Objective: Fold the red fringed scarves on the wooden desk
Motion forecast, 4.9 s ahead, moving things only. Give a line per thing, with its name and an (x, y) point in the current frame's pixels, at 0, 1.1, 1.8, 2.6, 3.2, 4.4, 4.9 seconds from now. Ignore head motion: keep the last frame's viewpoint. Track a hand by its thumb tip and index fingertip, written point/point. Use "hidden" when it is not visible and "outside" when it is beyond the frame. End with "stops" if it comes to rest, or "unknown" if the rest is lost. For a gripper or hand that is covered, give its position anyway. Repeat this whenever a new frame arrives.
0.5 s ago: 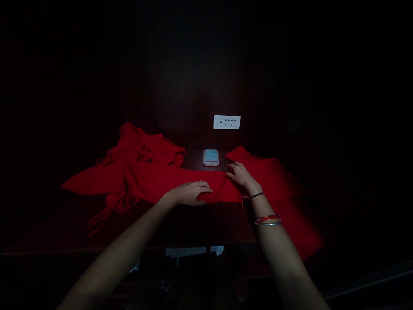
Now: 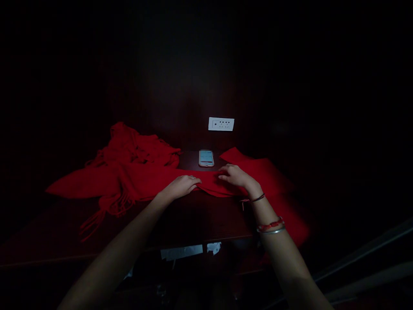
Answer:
left hand: (196, 184)/(201, 184) (203, 188)/(213, 183) (232, 178)/(237, 177) (239, 183)/(244, 175) (237, 186)/(239, 186) (228, 192)/(236, 191) (205, 194)/(213, 194)
right hand: (220, 176)/(218, 172) (260, 189)/(256, 185) (261, 188)/(259, 182) (270, 182)/(266, 183) (273, 186)/(267, 186) (265, 194)/(257, 188) (247, 199)/(239, 194)

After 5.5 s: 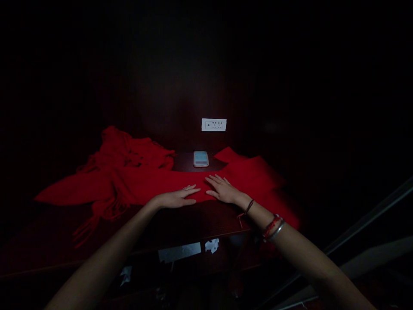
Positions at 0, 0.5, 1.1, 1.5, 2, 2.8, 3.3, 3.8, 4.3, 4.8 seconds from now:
red fringed scarf: (160, 183) (165, 185) (171, 188) (168, 189) (169, 189) (173, 190) (170, 171) (223, 176) (214, 183) (189, 188)
left hand: (194, 201)/(201, 190) (186, 193)/(187, 183) (176, 197)/(179, 186) (144, 205)/(158, 201) (146, 202)/(151, 203) (179, 179)/(180, 175) (189, 148)/(191, 145) (250, 143)/(255, 140) (246, 168)/(248, 160) (140, 205)/(153, 183)
right hand: (208, 192)/(206, 179) (209, 191)/(211, 180) (200, 184)/(203, 174) (196, 202)/(192, 191) (186, 205)/(184, 206) (193, 202)/(191, 203) (213, 175)/(202, 169) unknown

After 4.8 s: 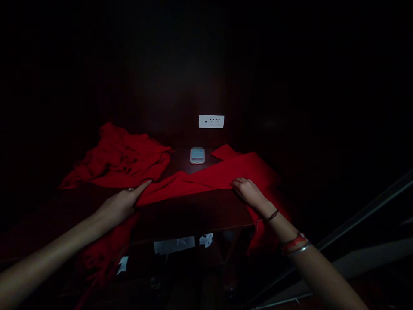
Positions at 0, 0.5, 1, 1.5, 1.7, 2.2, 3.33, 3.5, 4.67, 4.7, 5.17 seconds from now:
left hand: (132, 199)/(146, 179) (150, 190)/(161, 172) (203, 184)/(204, 185) (199, 196)/(199, 196) (196, 192)/(199, 188) (172, 194)/(181, 195) (179, 196)/(185, 196) (177, 193)/(183, 195) (187, 202)/(188, 201) (188, 200)/(189, 200) (211, 200)/(213, 187)
right hand: (232, 187)/(229, 186) (235, 175)/(232, 173) (251, 170)/(251, 171) (253, 186)/(247, 185) (253, 188)/(249, 187) (236, 190)/(233, 184) (232, 191)/(232, 192) (232, 191)/(230, 190) (230, 194)/(226, 194) (230, 194)/(226, 194) (232, 192)/(226, 185)

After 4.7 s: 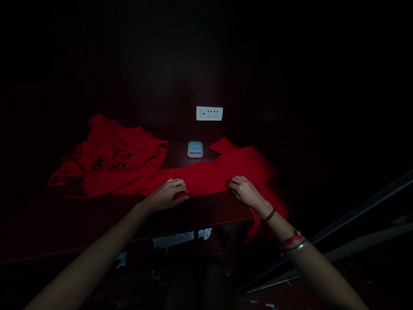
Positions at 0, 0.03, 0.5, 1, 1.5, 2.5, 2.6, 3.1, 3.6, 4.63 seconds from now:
left hand: (187, 197)/(188, 196) (188, 195)/(189, 194) (211, 194)/(212, 181) (186, 170)/(185, 162) (155, 173)/(154, 169) (100, 173)/(99, 168) (120, 187)/(122, 175) (134, 200)/(149, 187) (160, 189)/(174, 186) (162, 198)/(165, 194)
right hand: (230, 188)/(226, 188) (230, 188)/(226, 188) (232, 186)/(226, 178) (213, 172)/(213, 161) (200, 177)/(202, 167) (201, 177)/(202, 168) (201, 177)/(202, 167) (190, 188)/(189, 189) (190, 186)/(192, 182) (190, 189)/(188, 191)

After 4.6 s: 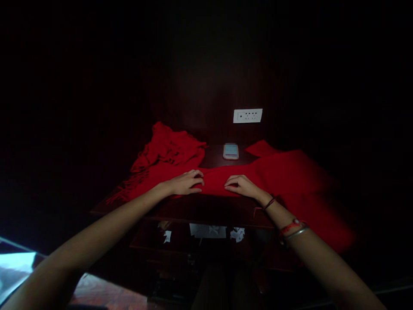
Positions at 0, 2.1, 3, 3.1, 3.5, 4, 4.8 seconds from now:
left hand: (201, 191)/(204, 189) (149, 180)/(147, 183) (173, 160)/(174, 155) (174, 165)/(175, 157) (166, 181)/(167, 168) (173, 189)/(179, 179) (208, 187)/(213, 177)
right hand: (226, 188)/(223, 189) (226, 188)/(222, 182) (227, 192)/(222, 180) (227, 192)/(222, 182) (227, 189)/(228, 192) (232, 196)/(224, 187) (269, 185)/(271, 174)

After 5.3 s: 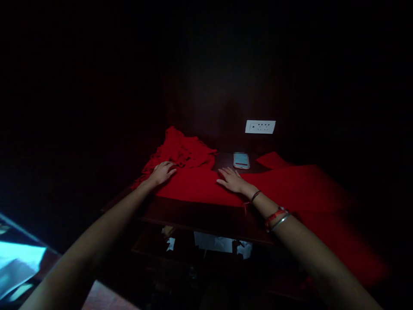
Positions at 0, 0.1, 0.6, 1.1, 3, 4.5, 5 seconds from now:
left hand: (176, 170)/(176, 165) (168, 172)/(168, 169) (164, 155)/(164, 157) (165, 168)/(158, 171) (154, 185)/(147, 174) (196, 190)/(194, 179) (218, 194)/(220, 184)
right hand: (216, 180)/(218, 170) (212, 175)/(213, 168) (216, 171)/(215, 172) (215, 171)/(213, 173) (204, 201)/(199, 191) (248, 194)/(248, 183) (288, 186)/(285, 178)

